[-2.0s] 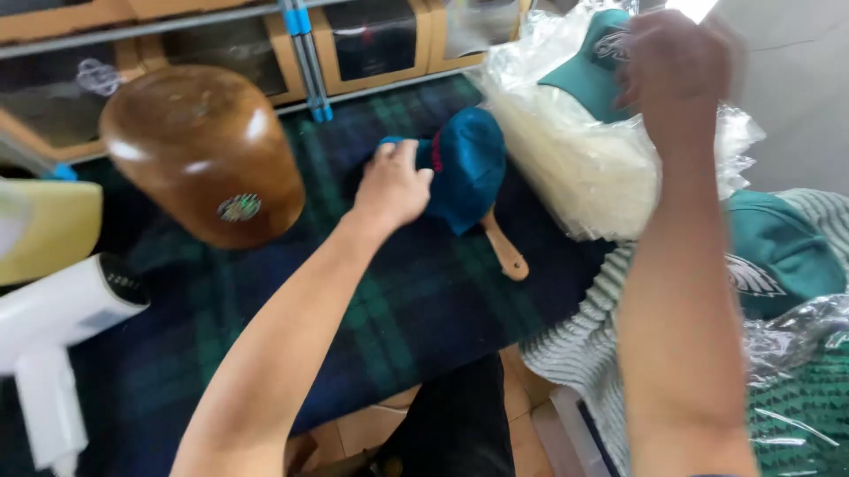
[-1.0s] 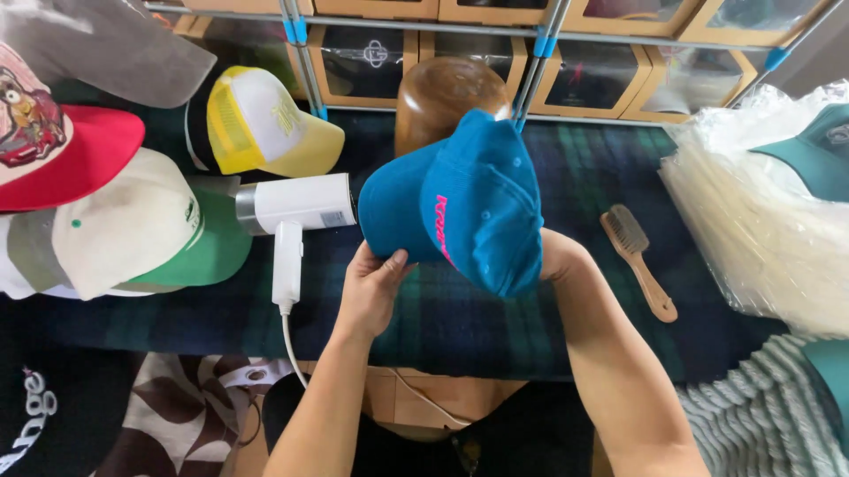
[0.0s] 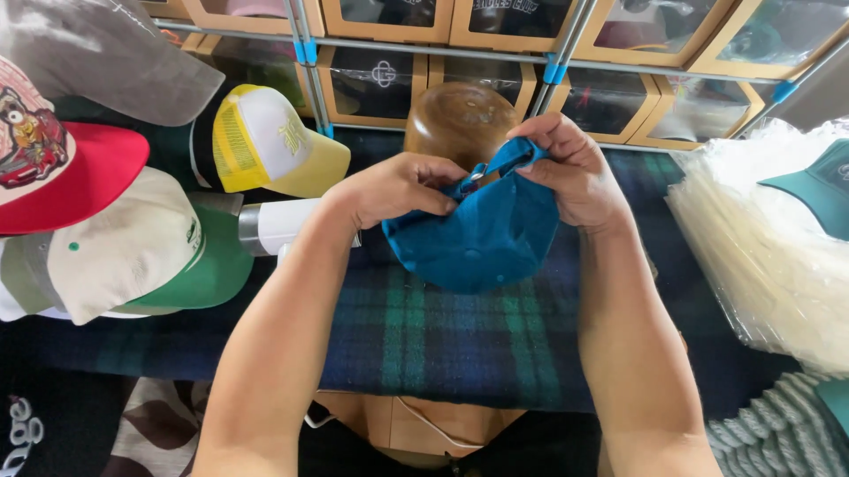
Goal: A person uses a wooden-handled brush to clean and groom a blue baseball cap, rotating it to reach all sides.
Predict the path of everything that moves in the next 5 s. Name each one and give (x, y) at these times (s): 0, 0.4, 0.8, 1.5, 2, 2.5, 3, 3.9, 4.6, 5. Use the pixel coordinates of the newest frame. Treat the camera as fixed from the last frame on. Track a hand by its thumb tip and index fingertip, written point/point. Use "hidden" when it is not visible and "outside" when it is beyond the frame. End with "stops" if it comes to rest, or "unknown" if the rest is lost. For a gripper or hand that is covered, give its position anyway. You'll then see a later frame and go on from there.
blue baseball cap with pink lettering: (474, 228) (468, 183) (455, 168) (459, 167) (471, 244) (471, 255) (465, 269) stops
wooden-handled brush: (652, 292) (652, 292) (652, 292) (652, 292) (652, 292) (652, 292) (652, 292) (652, 292) (648, 283) (623, 265)
left hand: (455, 217)/(478, 191) (427, 128)/(425, 98) (429, 97)/(437, 81) (399, 115)/(407, 111) (390, 196)/(406, 180) (387, 216)/(402, 198) (388, 284)/(377, 260) (427, 187)/(450, 185) (375, 235)/(377, 196) (439, 195)/(435, 160)
right hand: (513, 170)/(518, 132) (526, 131)/(521, 106) (504, 105)/(494, 83) (525, 112)/(498, 120) (556, 187)/(535, 182) (551, 209)/(548, 197) (540, 288)/(547, 265) (531, 181)/(494, 172) (628, 294)/(656, 287) (618, 291)/(633, 267)

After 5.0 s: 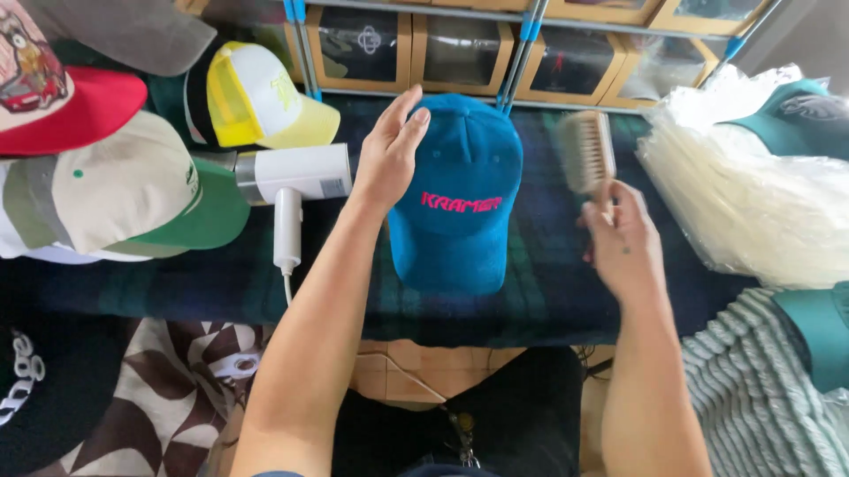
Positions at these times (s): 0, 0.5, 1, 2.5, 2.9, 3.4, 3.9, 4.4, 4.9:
wooden-handled brush: (596, 183) (506, 115) (533, 188) (494, 110) (558, 134) (543, 190) (516, 116) (532, 211) (531, 192)
left hand: (429, 111)/(422, 88) (410, 117)/(403, 97) (404, 215)/(373, 188) (425, 116)/(420, 97) (436, 107)/(431, 90) (436, 107)/(437, 91) (429, 111)/(430, 94) (427, 109)/(431, 95) (420, 121)/(426, 107)
right hand: (592, 205)/(605, 185) (522, 148)/(522, 122) (535, 193)/(536, 184) (512, 129)/(508, 111) (562, 147)/(557, 135) (541, 216)/(538, 196) (532, 124)/(518, 121) (537, 219)/(532, 207) (533, 227)/(541, 196)

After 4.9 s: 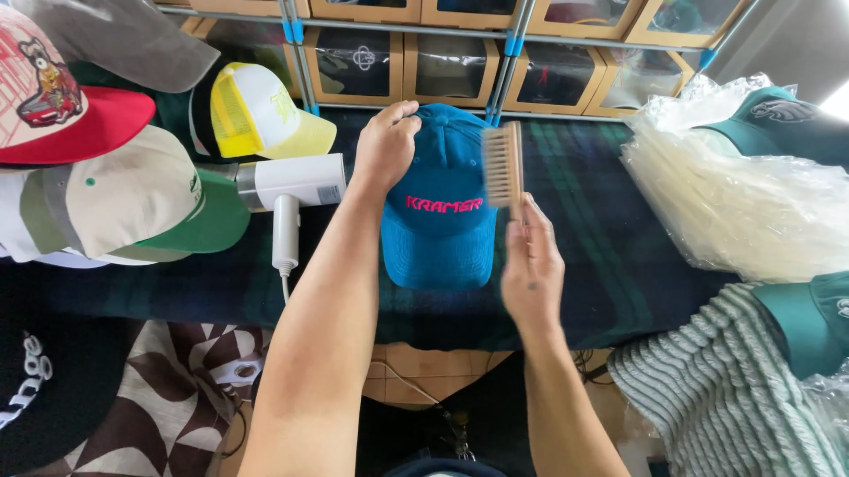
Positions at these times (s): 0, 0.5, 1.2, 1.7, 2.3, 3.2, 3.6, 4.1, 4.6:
wooden-handled brush: (512, 192) (478, 125) (531, 211) (513, 188) (486, 111) (534, 213) (533, 233) (517, 200) (501, 130)
right hand: (517, 226)/(524, 197) (496, 144)/(492, 125) (539, 238)/(542, 211) (516, 190)/(514, 181) (499, 128)/(490, 129) (537, 231)/(542, 215) (535, 257)/(546, 235) (518, 213)/(509, 207) (518, 145)/(500, 145)

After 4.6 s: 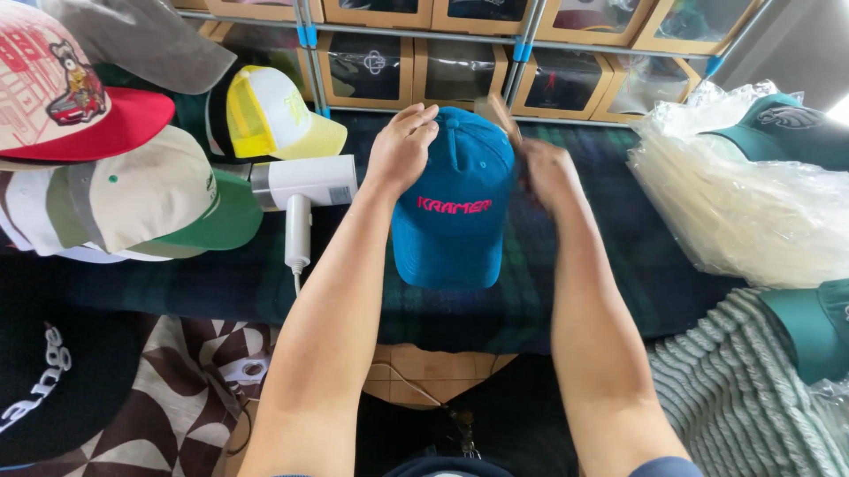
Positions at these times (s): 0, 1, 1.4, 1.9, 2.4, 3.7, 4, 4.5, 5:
wooden-handled brush: (511, 133) (392, 108) (436, 101) (415, 110) (373, 190) (389, 172) (374, 144) (384, 136) (399, 138)
left hand: (432, 125)/(438, 108) (391, 110)/(382, 114) (439, 90)/(410, 120) (402, 121)/(405, 132) (370, 185)/(379, 195) (382, 195)/(376, 166) (367, 150)/(362, 134) (366, 146)/(370, 156) (391, 151)/(390, 140)
right hand: (528, 147)/(510, 147) (447, 172)/(451, 152) (448, 169)/(452, 150) (471, 115)/(461, 114) (475, 106)/(464, 106) (475, 107)/(460, 107) (483, 111)/(468, 103) (497, 113)/(499, 113) (496, 107)/(498, 114)

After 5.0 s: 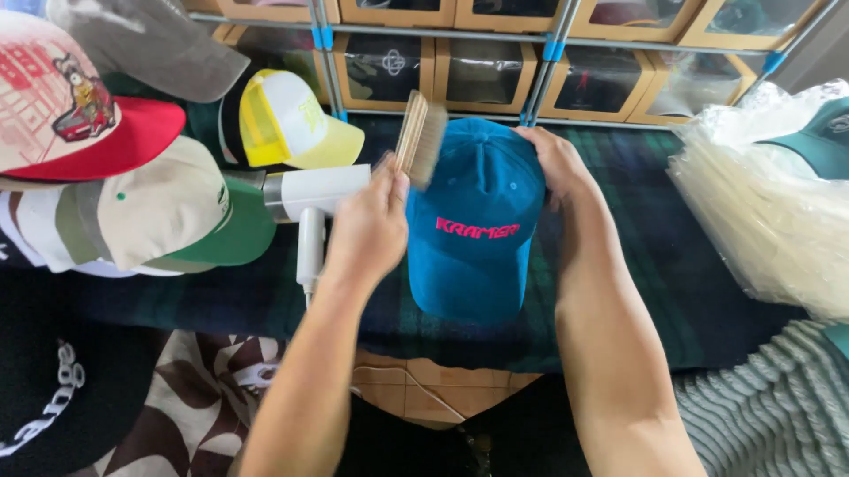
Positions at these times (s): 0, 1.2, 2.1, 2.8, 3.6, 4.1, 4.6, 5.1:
wooden-handled brush: (410, 159) (395, 206) (391, 153) (410, 121) (382, 196) (484, 185) (499, 122) (505, 81)
left hand: (400, 174)/(400, 159) (396, 210)/(397, 191) (374, 152)/(374, 169) (402, 138)/(405, 134) (398, 221)/(372, 206) (433, 104)/(448, 88) (456, 164)/(430, 129) (498, 175)/(486, 137)
right hand: (519, 122)/(521, 126) (497, 124)/(489, 118) (515, 123)/(499, 117) (511, 122)/(497, 117) (457, 233)/(455, 208) (504, 230)/(508, 177) (525, 131)/(521, 111) (530, 98)/(523, 85)

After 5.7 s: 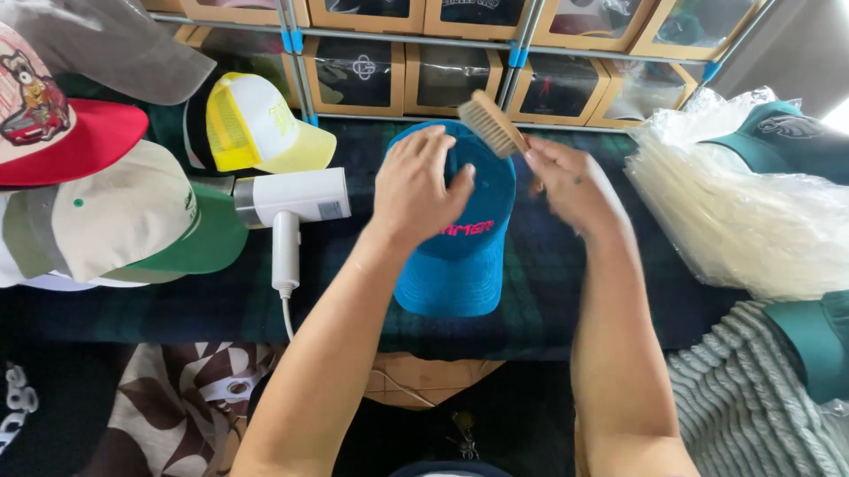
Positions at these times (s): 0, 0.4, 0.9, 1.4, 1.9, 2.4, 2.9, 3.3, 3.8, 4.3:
wooden-handled brush: (509, 136) (525, 190) (522, 240) (428, 280) (490, 303) (468, 265) (474, 229) (502, 178) (536, 172) (542, 210)
left hand: (469, 168)/(453, 140) (437, 139)/(443, 123) (459, 135)/(458, 123) (458, 136)/(459, 121) (455, 135)/(457, 121) (457, 134)/(457, 120) (457, 136)/(457, 122) (430, 133)/(445, 125) (448, 127)/(448, 117) (445, 133)/(445, 128)
right hand: (527, 153)/(521, 146) (533, 202)/(520, 194) (538, 277)/(543, 253) (452, 295)/(443, 270) (511, 330)/(510, 314) (492, 278)/(485, 258) (497, 247)/(493, 226) (520, 206)/(521, 197) (545, 192)/(547, 189) (553, 235)/(551, 222)

